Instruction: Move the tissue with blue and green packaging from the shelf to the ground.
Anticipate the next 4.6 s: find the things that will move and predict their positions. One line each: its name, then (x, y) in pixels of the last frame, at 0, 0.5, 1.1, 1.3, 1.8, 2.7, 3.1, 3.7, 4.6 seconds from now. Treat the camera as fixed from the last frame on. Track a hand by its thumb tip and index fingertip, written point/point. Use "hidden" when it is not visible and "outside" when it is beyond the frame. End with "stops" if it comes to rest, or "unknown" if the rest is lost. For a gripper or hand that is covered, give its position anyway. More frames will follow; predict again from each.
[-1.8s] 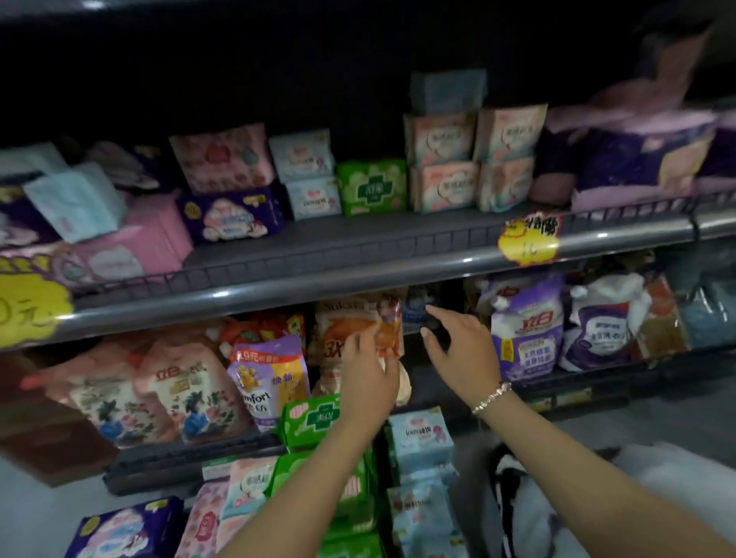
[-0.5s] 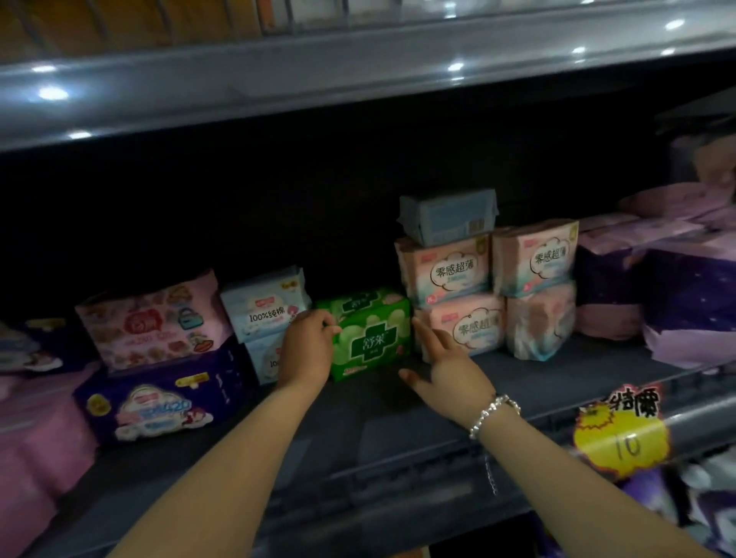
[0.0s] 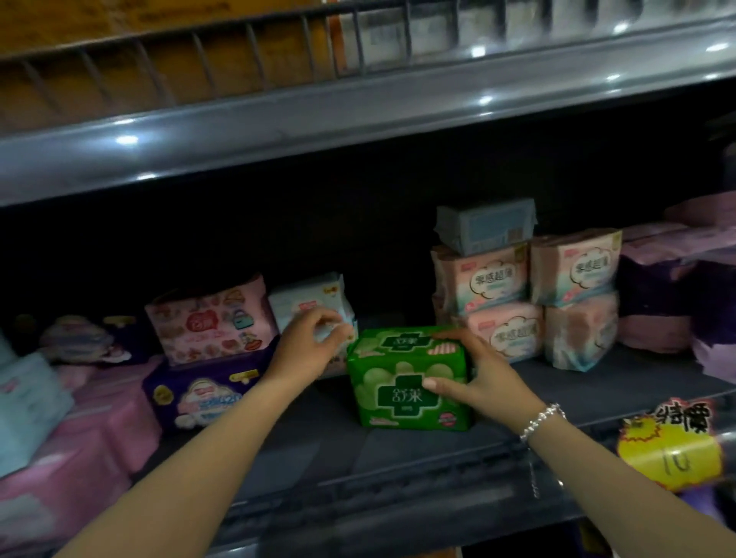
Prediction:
green tissue pack: (409, 379) (421, 369) (416, 372) (374, 387) outside hidden hidden outside outside
light blue tissue pack: (311, 301) (324, 307) (306, 299) (225, 331) outside outside outside outside outside
left hand: (348, 323)/(345, 323) (330, 316)/(314, 275) (313, 313)/(279, 283) (240, 334)/(202, 297) outside outside outside outside outside
right hand: (416, 387)/(432, 338) (430, 373)/(450, 332) (425, 376)/(450, 336) (393, 394)/(426, 351) outside unknown

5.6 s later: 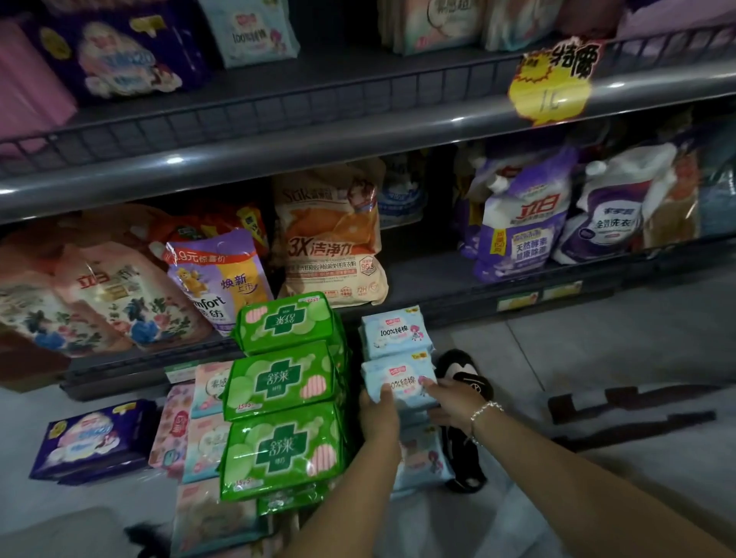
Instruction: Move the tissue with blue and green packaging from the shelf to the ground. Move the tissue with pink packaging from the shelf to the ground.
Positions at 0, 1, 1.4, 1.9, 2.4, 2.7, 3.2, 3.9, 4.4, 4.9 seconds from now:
light blue tissue pack: (399, 380) (407, 394) stops
pink and teal tissue pack: (443, 23) (443, 23) (443, 23) (442, 4) (438, 24) (442, 26) (414, 31) (332, 40) (321, 11) (188, 70)
pink and teal tissue pack: outside outside outside outside outside outside outside outside (276, 12) (279, 55)
pink and teal tissue pack: outside outside outside outside outside outside outside (417, 8) stops
left hand: (387, 386)/(378, 386) (392, 293)/(368, 265) (398, 74)/(387, 57) outside (450, 9)/outside outside outside outside/(279, 1) outside outside/(170, 51)
right hand: (416, 379)/(416, 390) (415, 291)/(417, 257) (444, 113)/(455, 83) outside outside outside outside outside/(376, 25) outside outside/(232, 51)

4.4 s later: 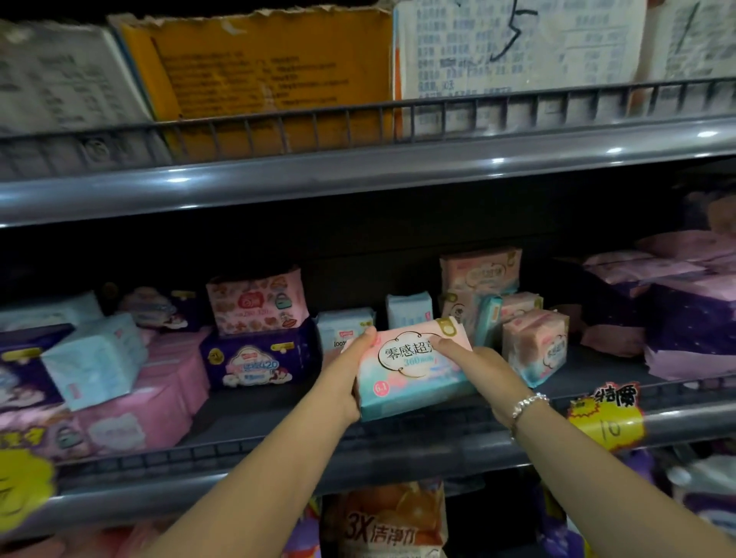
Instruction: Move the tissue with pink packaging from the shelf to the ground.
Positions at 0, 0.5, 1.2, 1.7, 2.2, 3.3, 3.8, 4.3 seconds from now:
pink and teal tissue pack: (414, 366) (340, 459) outside outside outside outside stops
pink and teal tissue pack: (372, 342) (368, 366) stops
left hand: (388, 331)/(387, 347) (290, 421)/(320, 432) outside outside outside outside outside outside
right hand: (429, 339)/(432, 355) (360, 426)/(367, 439) outside outside outside outside outside outside

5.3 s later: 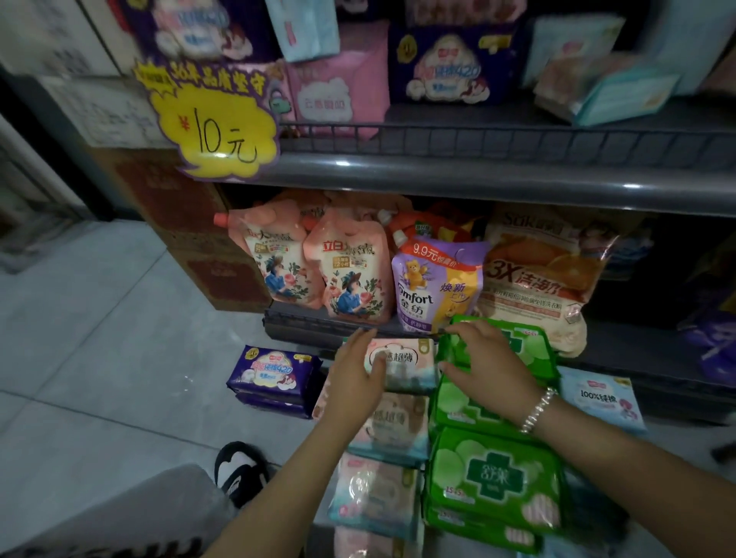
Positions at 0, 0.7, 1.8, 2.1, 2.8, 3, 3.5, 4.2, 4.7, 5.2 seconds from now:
pink and teal tissue pack: (606, 90) (606, 90) outside outside outside (711, 102) (473, 258) (475, 325) (472, 342) (437, 348)
pink and teal tissue pack: hidden outside outside outside outside outside (362, 263) (364, 356) (390, 346) (373, 343)
left hand: (381, 351)/(374, 330) (626, 104)/(621, 80) outside outside outside outside (385, 262)/(387, 259) (346, 344)/(343, 348) (375, 319)/(368, 333) (370, 323)/(372, 341)
right hand: (435, 358)/(441, 320) (693, 159)/(720, 109) outside outside outside outside (539, 244)/(536, 245) (502, 310)/(498, 310) (494, 328)/(490, 333) (457, 338)/(454, 343)

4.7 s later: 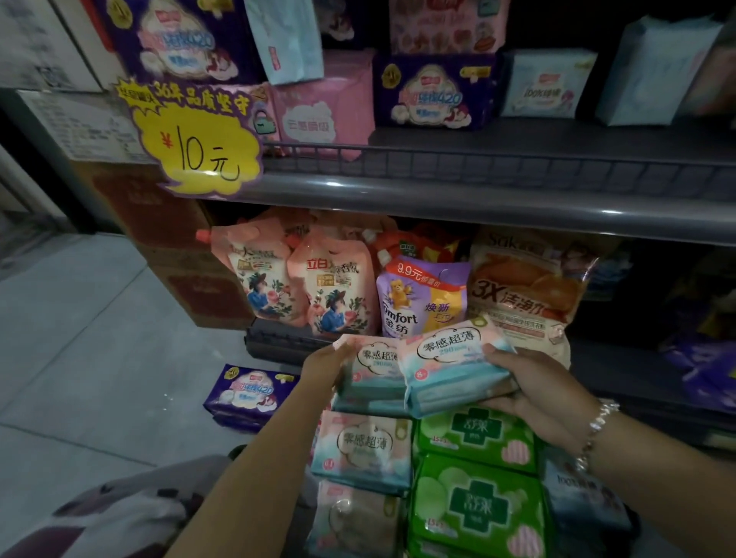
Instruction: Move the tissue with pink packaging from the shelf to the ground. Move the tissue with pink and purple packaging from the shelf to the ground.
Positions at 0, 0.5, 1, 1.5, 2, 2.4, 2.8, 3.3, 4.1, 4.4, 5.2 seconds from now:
pink and teal tissue pack: (455, 365) (420, 371) (341, 458) (365, 448) stops
pink and teal tissue pack: hidden hidden (398, 465) (356, 528) (361, 523) (354, 526) stops
pink and teal tissue pack: (374, 368) (356, 366) (376, 369) stops
pink patterned tissue pack: (449, 25) (449, 25) (449, 25) (449, 25) (449, 25) (449, 25) (449, 25) (449, 25) (449, 25) (446, 7) (537, 10)
left hand: (358, 340)/(352, 354) (352, 346)/(355, 364) (315, 471)/(316, 444) (333, 536)/(334, 513) (343, 511)/(339, 505) (344, 425)/(329, 401) (431, 272)/(418, 243) (456, 107)/(433, 84) (428, 36)/(373, 31) (441, 5)/outside (477, 27)/(459, 16)
right hand: (476, 351)/(473, 357) (439, 362)/(437, 366) (393, 446)/(405, 417) (413, 469)/(416, 427) (412, 468)/(416, 426) (411, 438)/(419, 399) (474, 288)/(479, 249) (509, 122)/(522, 73) (467, 75)/(481, 70) (480, 56)/(518, 18) outside

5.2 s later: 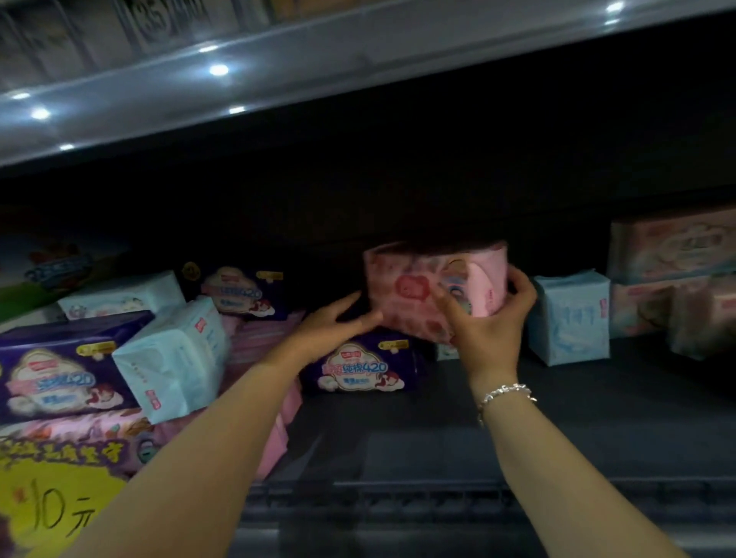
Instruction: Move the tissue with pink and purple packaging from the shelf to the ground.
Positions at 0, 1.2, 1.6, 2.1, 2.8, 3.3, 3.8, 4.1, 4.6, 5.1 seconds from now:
pink patterned tissue pack: (436, 289) (506, 298) (549, 321) (506, 448) outside outside outside outside outside outside
purple tissue pack: (362, 364) (374, 380) (366, 391) outside outside outside outside outside outside outside
left hand: (382, 314)/(367, 293) (407, 394)/(391, 346) (401, 389)/(359, 363) outside outside outside outside outside outside outside
right hand: (436, 291)/(504, 268) (493, 302)/(580, 287) (571, 311)/(653, 311) outside/(669, 532) outside outside outside outside outside outside

